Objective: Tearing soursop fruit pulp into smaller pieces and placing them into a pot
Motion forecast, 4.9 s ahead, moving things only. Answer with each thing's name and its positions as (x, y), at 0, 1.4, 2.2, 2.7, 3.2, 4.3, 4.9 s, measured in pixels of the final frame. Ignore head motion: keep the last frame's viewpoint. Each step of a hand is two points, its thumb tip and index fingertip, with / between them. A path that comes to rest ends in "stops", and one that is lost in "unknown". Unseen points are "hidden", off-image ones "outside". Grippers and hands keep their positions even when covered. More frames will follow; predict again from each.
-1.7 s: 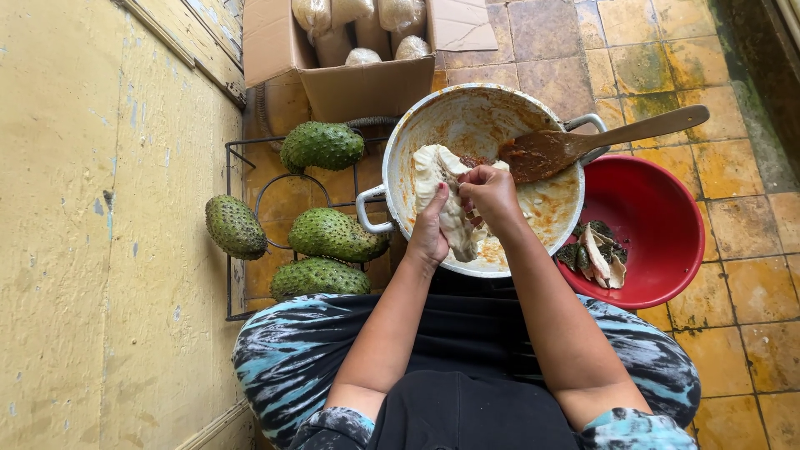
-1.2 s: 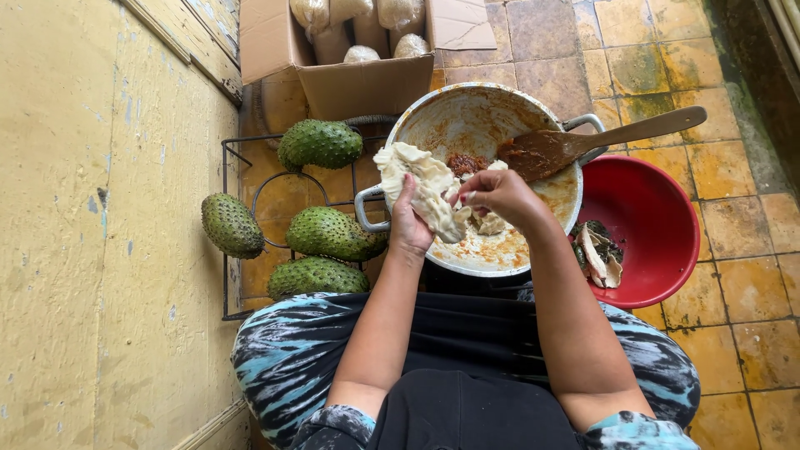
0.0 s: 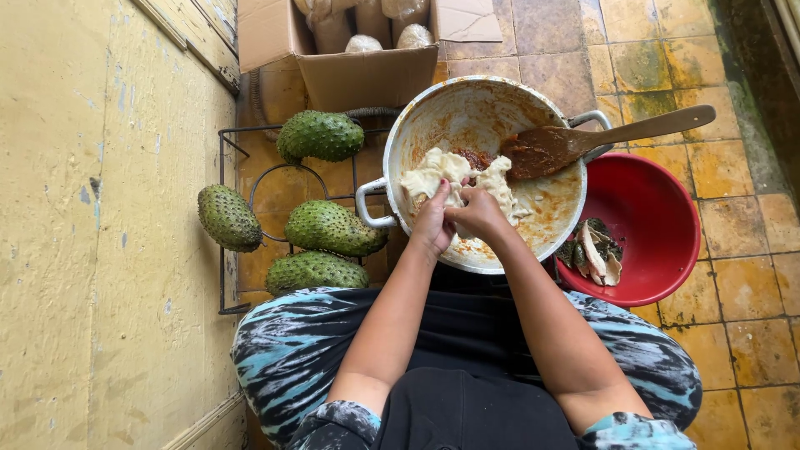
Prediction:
white soursop pulp: (440, 176) (451, 189) (445, 183) (446, 183) (463, 193) (453, 185) (447, 182)
left hand: (447, 178)/(455, 186) (470, 191)/(465, 183) (467, 192)/(467, 184) (468, 194)/(468, 190) (451, 185)/(457, 188) (475, 201)/(470, 186) (462, 187)/(466, 176)
right hand: (437, 221)/(456, 217) (489, 187)/(485, 177) (472, 191)/(468, 188) (473, 196)/(471, 195) (492, 180)/(493, 174) (496, 189)/(483, 174) (461, 194)/(469, 185)

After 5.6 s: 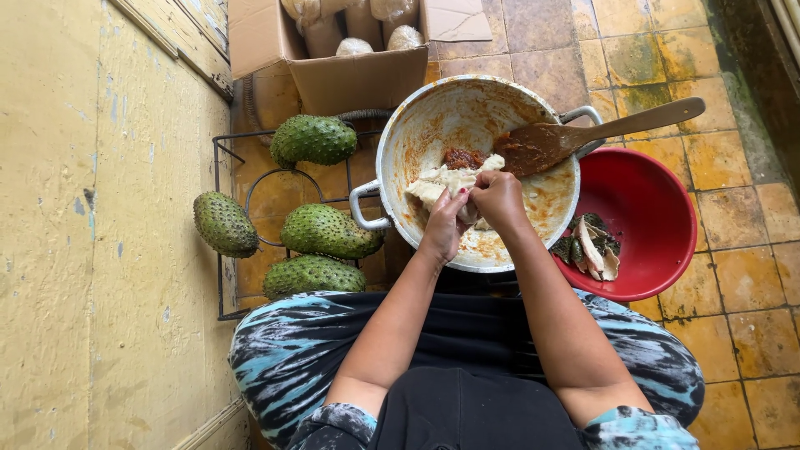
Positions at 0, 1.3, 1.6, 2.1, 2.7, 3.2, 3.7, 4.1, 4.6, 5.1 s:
left hand: (463, 193)/(468, 186) (463, 203)/(454, 192) (454, 200)/(442, 191) (454, 199)/(445, 187) (449, 192)/(442, 188) (452, 185)/(447, 181) (462, 187)/(466, 175) (453, 189)/(463, 181) (448, 197)/(456, 180) (443, 189)/(451, 169)
right hand: (471, 194)/(471, 195) (468, 203)/(471, 197) (489, 189)/(487, 182) (479, 215)/(489, 211) (480, 208)/(483, 204) (616, 187)/(613, 168) (624, 189)/(627, 181) (484, 195)/(476, 176) (462, 190)/(462, 180) (473, 200)/(474, 189)

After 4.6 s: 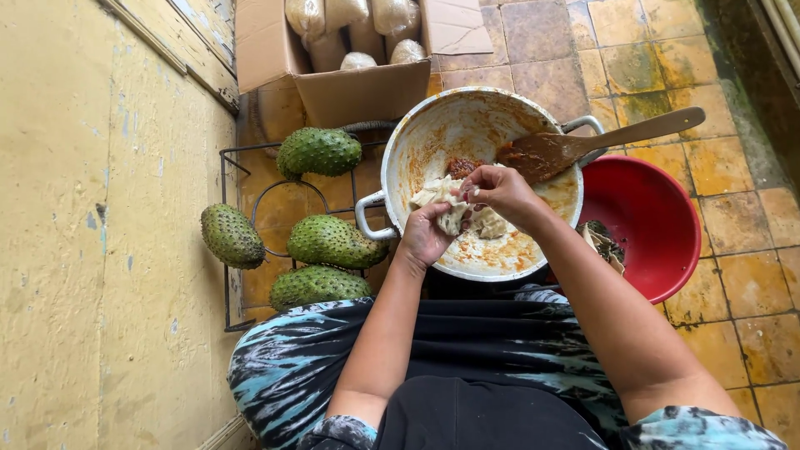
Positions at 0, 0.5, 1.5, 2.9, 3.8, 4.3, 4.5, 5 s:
left hand: (450, 207)/(457, 190) (445, 199)/(453, 179) (468, 203)/(461, 180) (467, 206)/(457, 191) (452, 204)/(442, 186) (461, 207)/(448, 188) (462, 212)/(449, 194) (461, 214)/(450, 197)
right hand: (464, 200)/(464, 191) (474, 209)/(476, 199) (472, 200)/(472, 193) (463, 204)/(465, 198) (485, 198)/(478, 194) (460, 214)/(463, 209) (464, 212)/(464, 209) (473, 211)/(465, 208)

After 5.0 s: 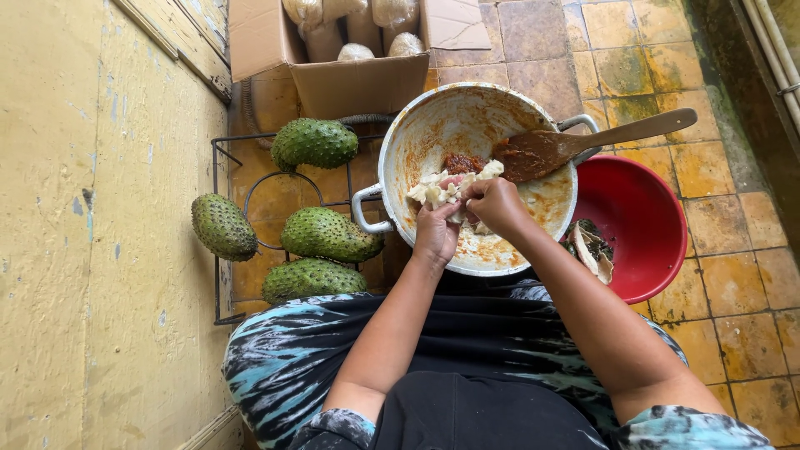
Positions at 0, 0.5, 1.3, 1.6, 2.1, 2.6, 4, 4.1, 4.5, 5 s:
left hand: (458, 208)/(447, 192) (447, 194)/(434, 172) (459, 203)/(443, 177) (461, 210)/(444, 185) (451, 199)/(436, 173) (434, 185)/(446, 169) (429, 184)/(445, 169) (425, 184)/(442, 168) (434, 186)/(445, 167) (442, 181)/(467, 169)
right hand: (470, 205)/(463, 202) (472, 198)/(466, 196) (453, 208)/(456, 202) (459, 208)/(458, 203) (473, 195)/(467, 189) (479, 191)/(472, 188) (471, 201)/(461, 197) (475, 189)/(469, 185) (462, 204)/(460, 201) (460, 196)/(462, 184)

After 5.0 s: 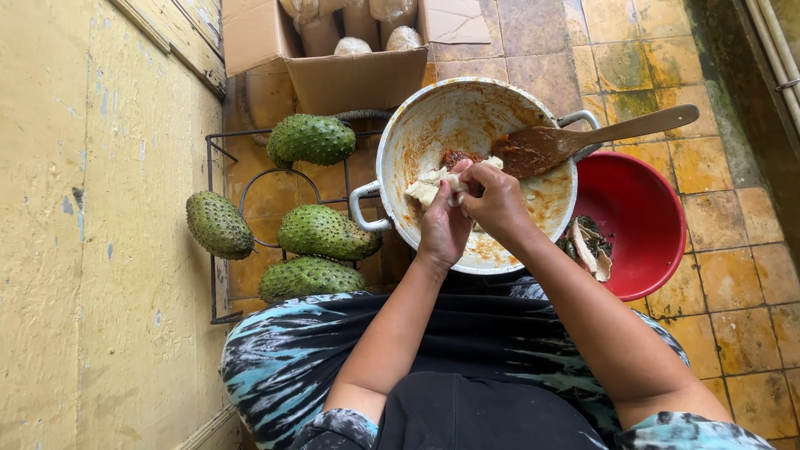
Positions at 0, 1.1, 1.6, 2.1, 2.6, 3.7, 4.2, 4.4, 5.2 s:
white soursop pulp: (440, 186) (447, 191) (450, 191) (456, 191) (454, 190) (439, 191) (434, 184) stops
left hand: (442, 179)/(468, 166) (442, 184)/(467, 174) (452, 194)/(447, 175) (469, 208)/(441, 187) (478, 194)/(488, 194) (429, 206)/(431, 186) (430, 217)/(433, 185) (428, 217)/(432, 186) (440, 217)/(440, 198)
right hand: (461, 194)/(462, 182) (469, 199)/(470, 180) (621, 176)/(609, 171) (645, 190)/(637, 189) (489, 220)/(469, 193) (452, 205)/(447, 190) (441, 202)/(437, 189) (442, 198)/(438, 191) (437, 205)/(437, 190)

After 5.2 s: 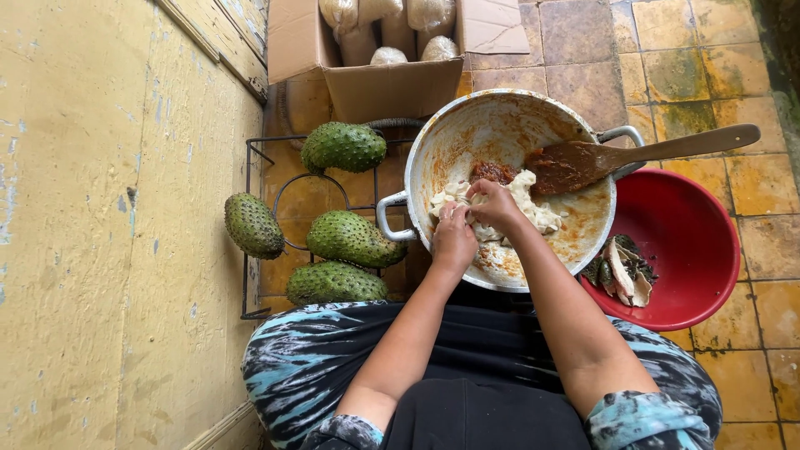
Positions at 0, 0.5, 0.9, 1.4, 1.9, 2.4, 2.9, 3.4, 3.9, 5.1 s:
white soursop pulp: (459, 199) (461, 200) (489, 176) (489, 196) (497, 205) (498, 204) (503, 221) (507, 224) (504, 217) (501, 206)
left hand: (467, 230)/(468, 210) (470, 229)/(468, 214) (476, 188)/(482, 188) (487, 201)/(487, 182) (498, 203)/(494, 198) (499, 210)/(497, 195) (508, 211)/(508, 208) (504, 212)/(505, 204) (506, 219)/(507, 198) (499, 216)/(496, 188)
right hand: (465, 216)/(466, 202) (470, 206)/(476, 197) (501, 190)/(489, 160) (508, 221)/(509, 205) (511, 212)/(507, 194) (513, 214)/(507, 195) (509, 214)/(503, 206) (517, 210)/(513, 202) (542, 197)/(535, 190) (500, 226)/(498, 223)

